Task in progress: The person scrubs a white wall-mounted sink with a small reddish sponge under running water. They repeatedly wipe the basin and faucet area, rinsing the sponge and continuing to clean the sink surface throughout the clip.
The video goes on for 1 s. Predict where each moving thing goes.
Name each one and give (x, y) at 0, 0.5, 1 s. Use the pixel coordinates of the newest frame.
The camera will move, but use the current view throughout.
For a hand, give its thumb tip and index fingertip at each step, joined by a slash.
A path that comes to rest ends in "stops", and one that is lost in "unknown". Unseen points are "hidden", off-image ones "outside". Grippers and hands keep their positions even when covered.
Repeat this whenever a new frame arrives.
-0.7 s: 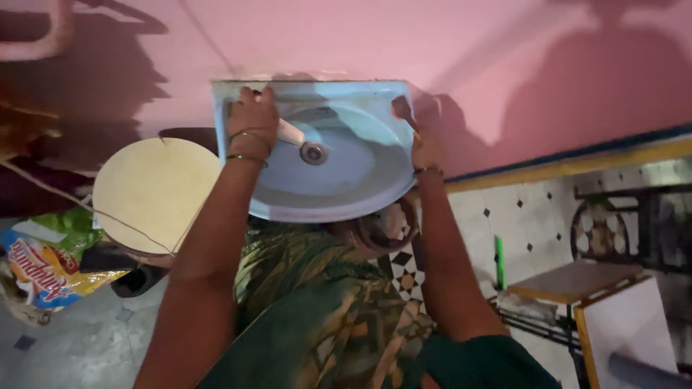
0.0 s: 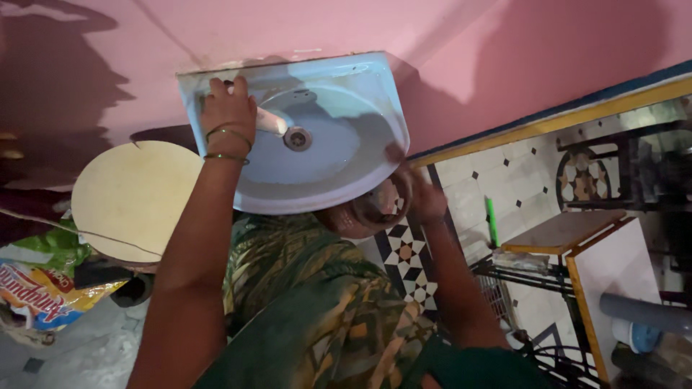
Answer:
small reddish scrub brush: (379, 106) (377, 121) (348, 101)
right hand: (411, 182)/(410, 166) (401, 148)/(388, 130) (382, 119)/(360, 105)

